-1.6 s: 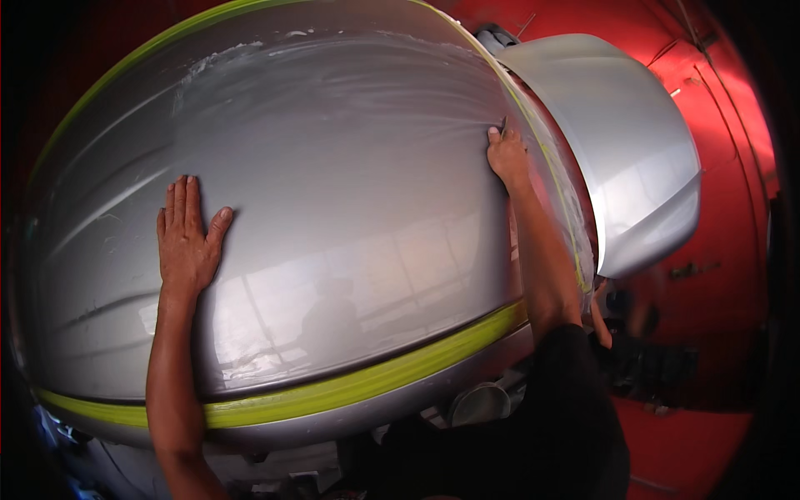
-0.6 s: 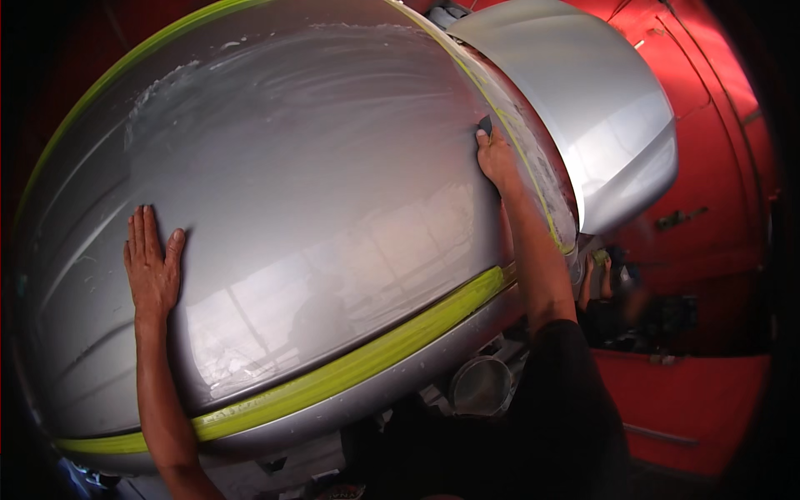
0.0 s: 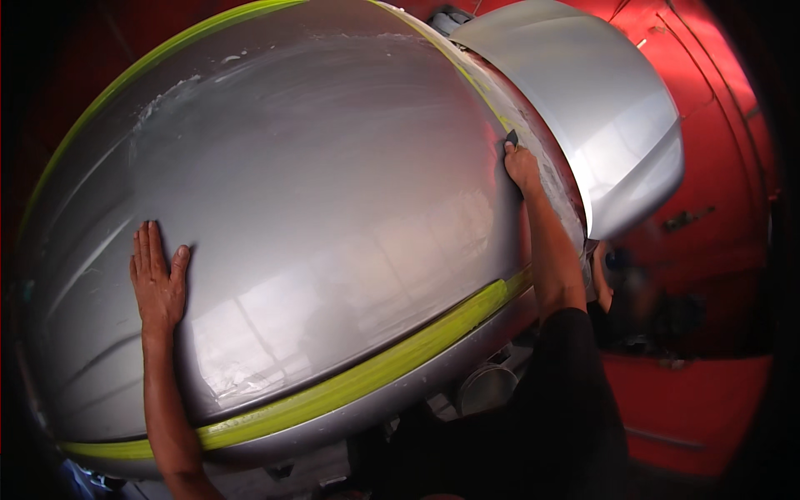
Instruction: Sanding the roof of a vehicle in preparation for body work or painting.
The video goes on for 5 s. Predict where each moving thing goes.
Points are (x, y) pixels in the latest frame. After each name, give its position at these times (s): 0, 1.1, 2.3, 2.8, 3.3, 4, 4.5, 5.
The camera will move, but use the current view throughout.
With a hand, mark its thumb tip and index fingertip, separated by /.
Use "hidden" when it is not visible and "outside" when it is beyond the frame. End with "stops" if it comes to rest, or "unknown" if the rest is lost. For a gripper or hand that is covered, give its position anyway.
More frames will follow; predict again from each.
dark gray sanding block: (511, 140) (502, 136) (479, 154) (494, 147) (417, 158) (273, 209) (201, 164) (181, 233)
right hand: (504, 141)/(512, 148) (488, 139)/(494, 138) (463, 162)/(479, 154) (473, 152)/(486, 148) (405, 172)/(407, 146) (266, 235)/(259, 200) (195, 185)/(200, 155) (182, 257)/(176, 225)

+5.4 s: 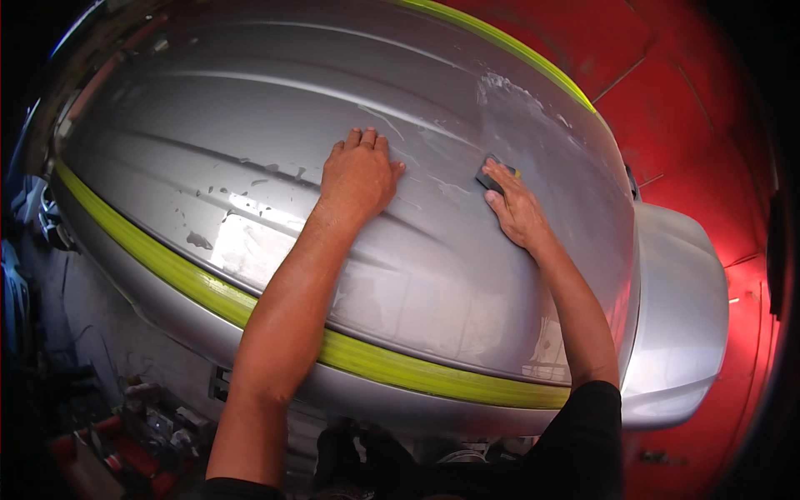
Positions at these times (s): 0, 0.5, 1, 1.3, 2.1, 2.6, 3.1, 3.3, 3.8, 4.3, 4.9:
dark gray sanding block: (496, 175) (471, 141) (417, 116) (434, 125) (464, 131) (447, 127) (429, 110) (482, 142) (499, 158) (480, 149) (468, 136)
right hand: (484, 188)/(485, 166) (465, 156)/(464, 135) (419, 133)/(419, 111) (427, 136)/(426, 114) (460, 142)/(461, 125) (450, 138)/(451, 121) (431, 122)/(431, 107) (469, 145)/(471, 130) (482, 165)/(483, 143) (473, 156)/(472, 141) (457, 140)/(455, 124)

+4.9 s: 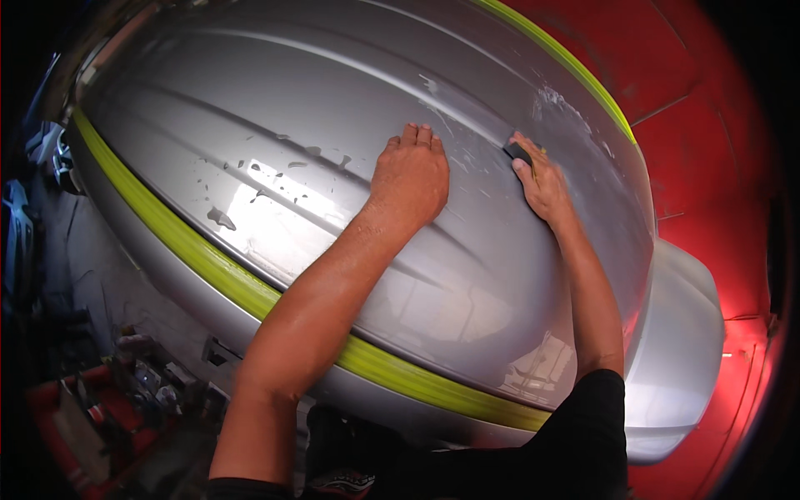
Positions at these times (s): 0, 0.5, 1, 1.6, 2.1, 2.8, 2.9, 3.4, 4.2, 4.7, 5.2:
dark gray sanding block: (520, 151) (500, 127) (472, 108) (502, 138) (510, 128) (536, 145) (527, 122) (494, 104) (540, 151) (544, 159) (539, 206)
left hand: (437, 167)/(430, 137) (440, 166)/(432, 138) (434, 168)/(431, 139) (437, 170)/(433, 142) (433, 167)/(432, 139) (434, 166)/(429, 138) (432, 167)/(427, 139) (432, 169)/(425, 140) (437, 167)/(428, 139) (437, 165)/(429, 139) (427, 143)/(417, 135)
right hand: (509, 153)/(508, 135) (492, 132)/(491, 115) (471, 120)/(472, 102) (482, 129)/(482, 114) (506, 131)/(509, 118) (531, 145)/(536, 132) (521, 127)/(527, 117) (492, 114)/(497, 102) (536, 145)/(535, 145) (533, 153)/(533, 142) (521, 229)/(525, 193)

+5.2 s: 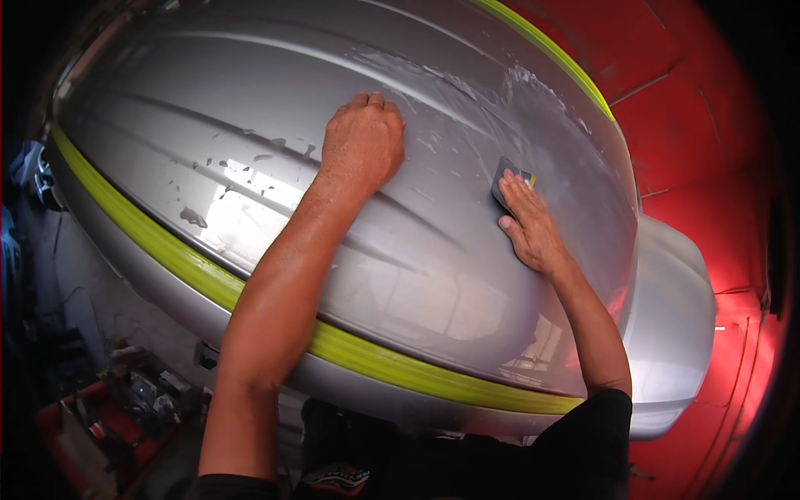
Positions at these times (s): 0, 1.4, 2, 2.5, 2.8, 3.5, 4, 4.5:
dark gray sanding block: (512, 184) (516, 178) (540, 193) (536, 190) (448, 132) (461, 199) (429, 187) (397, 185)
left hand: (393, 127)/(383, 120) (388, 129)/(375, 124) (384, 126)/(374, 115) (385, 120)/(377, 112) (380, 114)/(370, 109) (369, 118)/(362, 119) (362, 92)/(347, 100) (364, 96)/(346, 104)
right hand: (495, 207)/(498, 171) (507, 195)/(509, 172) (522, 200)/(523, 180) (520, 199)/(517, 180) (444, 158)/(446, 135) (455, 238)/(453, 196) (433, 233)/(427, 191) (408, 236)/(394, 193)

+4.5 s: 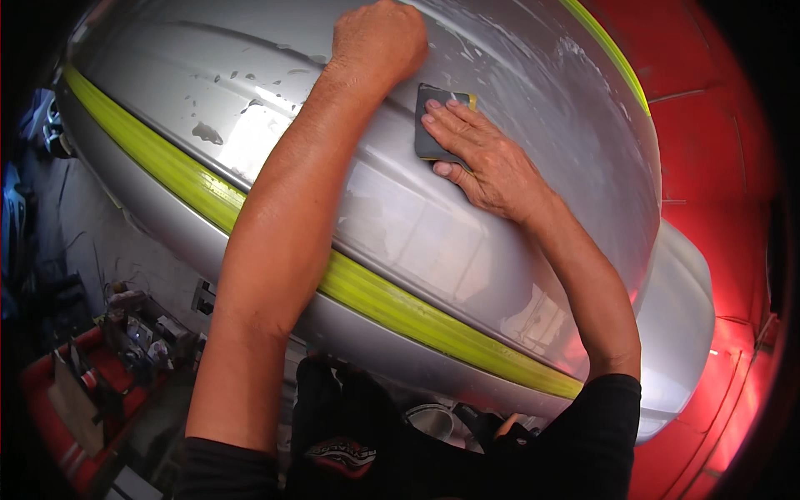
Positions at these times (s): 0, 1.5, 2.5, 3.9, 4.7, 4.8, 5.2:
dark gray sanding block: (442, 122) (461, 92) (494, 115) (561, 130) (438, 38) (467, 53) (443, 39)
right hand: (448, 179)/(438, 131) (466, 138)/(464, 97) (482, 147)/(482, 107) (552, 133)/(550, 117) (448, 54)/(448, 39) (471, 69)/(468, 50) (451, 63)/(450, 44)

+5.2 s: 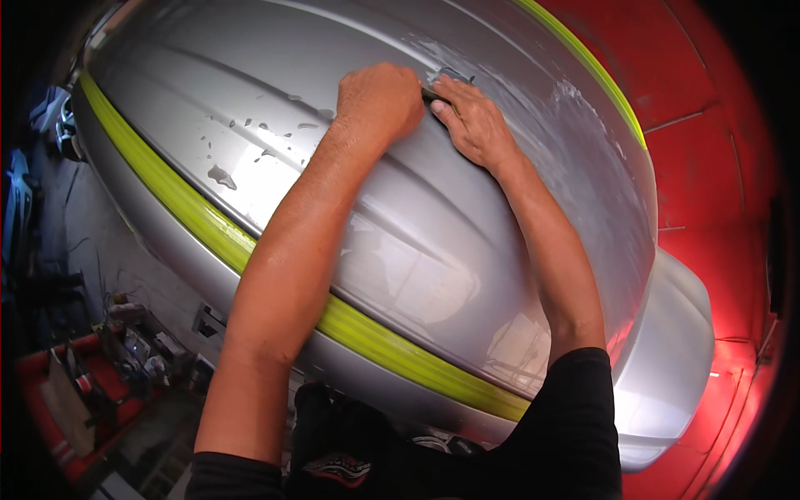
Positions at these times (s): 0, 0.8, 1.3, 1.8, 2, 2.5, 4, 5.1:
dark gray sanding block: (444, 91) (531, 184) (534, 202) (509, 189) (448, 109) (441, 108) (516, 126) (487, 91)
right hand: (451, 116)/(450, 95) (518, 203)/(518, 172) (519, 220)/(515, 185) (493, 212)/(489, 177) (445, 139)/(442, 108) (430, 140)/(427, 112) (509, 131)/(510, 115) (487, 99)/(488, 86)

